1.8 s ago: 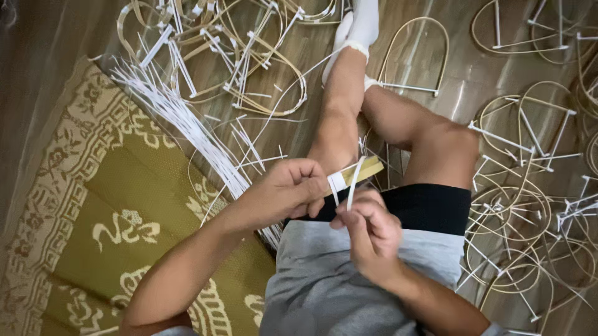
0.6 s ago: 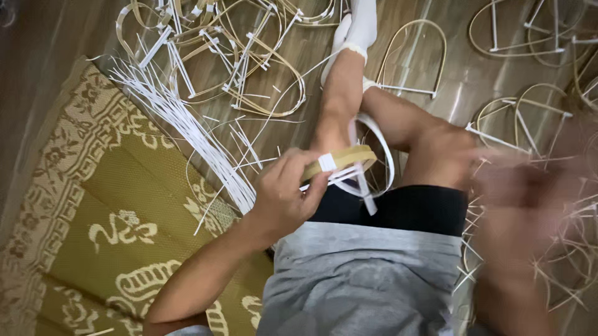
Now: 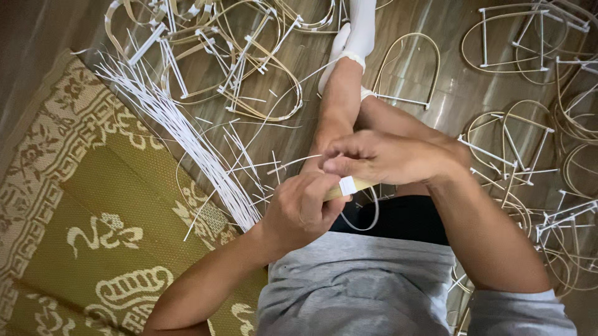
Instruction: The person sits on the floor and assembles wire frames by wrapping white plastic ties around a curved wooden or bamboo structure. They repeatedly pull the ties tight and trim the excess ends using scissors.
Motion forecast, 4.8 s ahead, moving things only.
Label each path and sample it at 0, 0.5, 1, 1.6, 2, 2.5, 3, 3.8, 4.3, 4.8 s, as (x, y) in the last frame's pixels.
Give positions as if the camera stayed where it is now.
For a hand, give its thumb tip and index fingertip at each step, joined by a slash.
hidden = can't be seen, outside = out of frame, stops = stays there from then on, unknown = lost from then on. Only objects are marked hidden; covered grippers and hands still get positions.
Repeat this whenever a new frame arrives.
curved bamboo frame: (349, 186) (339, 180) (352, 182) (328, 183) (331, 180) (343, 171) (341, 166) (349, 175) (346, 173) (350, 168)
white plastic strip: (374, 215) (327, 168) (334, 130) (294, 130) (332, 147) (368, 183) (401, 189) (353, 193) (350, 187) (338, 173)
left hand: (342, 187)/(330, 180) (344, 190)/(333, 156) (354, 193)/(330, 175) (350, 187)/(326, 153) (345, 183)/(320, 159) (339, 179)/(330, 163) (335, 171)/(324, 158) (341, 185)/(330, 166) (335, 183)/(328, 165) (342, 183)/(342, 161)
right hand: (331, 168)/(327, 168) (343, 185)/(360, 162) (326, 103)/(350, 89) (309, 151)/(335, 145) (353, 175)/(381, 177) (386, 208)/(405, 206) (479, 178)/(494, 170) (360, 203)/(357, 217) (358, 192)/(352, 211) (351, 182)/(343, 200)

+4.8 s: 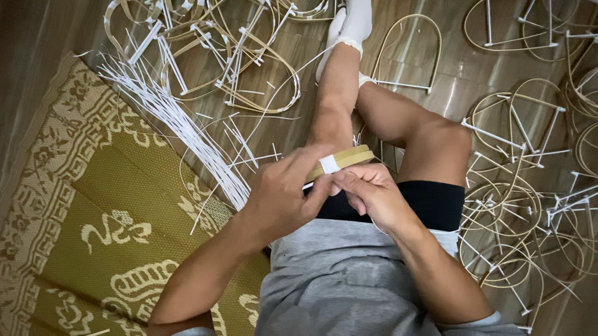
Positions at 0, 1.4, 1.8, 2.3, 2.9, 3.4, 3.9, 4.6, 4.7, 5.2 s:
curved bamboo frame: (338, 161) (337, 180) (344, 173) (330, 168) (346, 168) (350, 168) (350, 167) (335, 156) (338, 158) (348, 175)
white plastic strip: (331, 166) (350, 157) (367, 142) (352, 197) (347, 202) (330, 198) (346, 175) (398, 219) (438, 181) (396, 207)
left hand: (330, 177)/(329, 154) (347, 187)/(339, 163) (345, 182)/(337, 164) (335, 181)/(331, 161) (324, 169)/(317, 179) (329, 168)/(323, 181) (325, 168)/(325, 167) (325, 167)/(314, 154) (327, 169)/(317, 156) (337, 185)/(331, 167)
right hand: (343, 175)/(337, 193) (349, 159)/(357, 146) (367, 173)/(409, 118) (345, 206)/(358, 176) (355, 228)/(369, 210) (330, 222)/(337, 217) (327, 191)/(327, 182) (470, 193)/(491, 172) (486, 158)/(506, 132) (341, 147)/(334, 134)

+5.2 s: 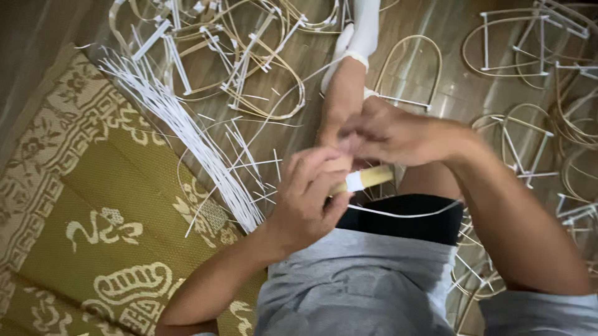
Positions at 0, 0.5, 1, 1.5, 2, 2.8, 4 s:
curved bamboo frame: (360, 180) (364, 183) (337, 179) (357, 181) (353, 179) (295, 185) (375, 249)
white plastic strip: (402, 215) (337, 161) (367, 134) (373, 207) (405, 276) (362, 212) outside
left hand: (347, 190)/(344, 172) (349, 192)/(348, 175) (344, 187)/(327, 163) (347, 188)/(338, 174) (338, 191)/(331, 175) (290, 192)/(275, 183) (374, 254)/(371, 238)
right hand: (350, 155)/(342, 142) (333, 162)/(318, 139) (354, 182)/(358, 156) (406, 230)/(409, 210) (504, 248)/(517, 216) (435, 247)/(428, 238) (402, 280)/(410, 276)

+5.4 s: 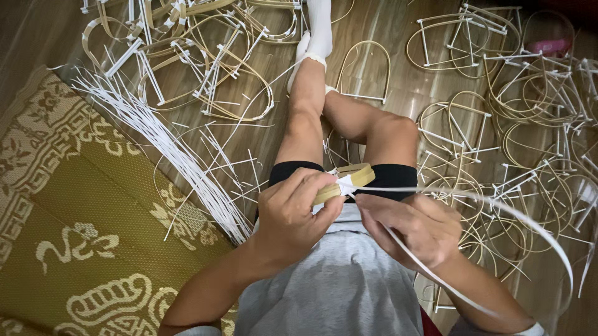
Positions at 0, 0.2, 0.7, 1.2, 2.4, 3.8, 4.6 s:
curved bamboo frame: (344, 184) (344, 184) (344, 184) (345, 185) (349, 185) (342, 193) (339, 202)
white plastic strip: (509, 210) (505, 232) (510, 231) (500, 236) (503, 231) (473, 245) (471, 249)
left hand: (338, 194)/(330, 181) (339, 194)/(331, 181) (341, 196)/(332, 182) (340, 196)/(332, 179) (344, 198)/(337, 182) (336, 205)/(331, 189) (335, 214)/(329, 198)
right hand: (363, 203)/(380, 205) (363, 202)/(384, 206) (357, 201)/(371, 203) (355, 203)/(368, 198) (354, 200)/(370, 195) (353, 211)/(356, 206) (350, 221)/(349, 205)

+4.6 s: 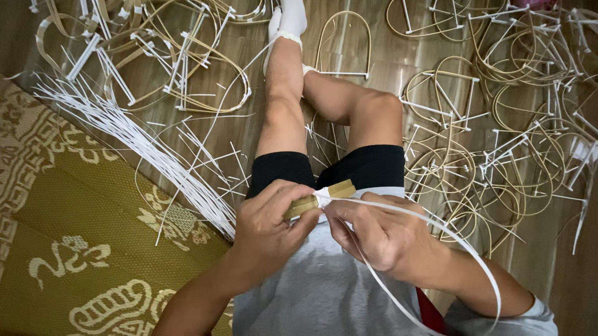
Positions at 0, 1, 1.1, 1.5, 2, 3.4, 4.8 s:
curved bamboo frame: (322, 197) (313, 199) (310, 199) (305, 205) (325, 203) (315, 192) (305, 193)
white plastic strip: (462, 243) (476, 206) (464, 253) (364, 247) (346, 127) (302, 172) (361, 162)
left hand: (318, 210)/(311, 194) (309, 208)/(303, 196) (307, 208)/(301, 195) (309, 210)/(301, 198) (312, 217)/(307, 205) (300, 204)/(297, 192) (298, 209)/(306, 195)
right hand: (335, 217)/(331, 203) (329, 211)/(335, 195) (335, 203)/(336, 185) (326, 199)/(321, 190) (417, 24)/(420, 20) (322, 180)/(308, 170) (322, 182)/(309, 177)

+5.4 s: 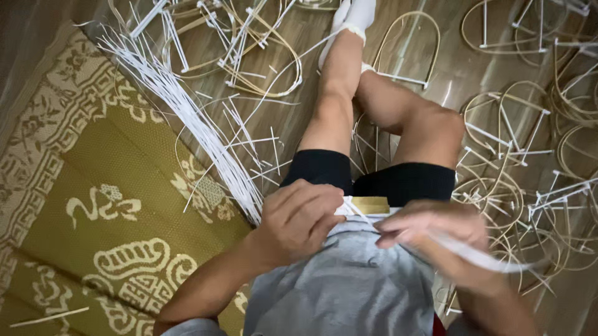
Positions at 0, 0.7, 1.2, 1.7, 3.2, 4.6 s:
curved bamboo frame: (360, 205) (359, 195) (362, 198) (361, 200) (350, 199) (348, 174)
white plastic strip: (448, 243) (379, 276) (333, 286) (389, 238) (386, 263) (324, 181)
left hand: (348, 213)/(341, 198) (336, 202)/(345, 186) (358, 207)/(353, 186) (356, 210)/(350, 185) (339, 210)/(346, 204) (340, 191)/(340, 190)
right hand: (406, 229)/(389, 219) (363, 228)/(354, 208) (352, 251)/(342, 238) (367, 172)/(353, 158) (361, 228)/(375, 167) (348, 178)/(344, 146)

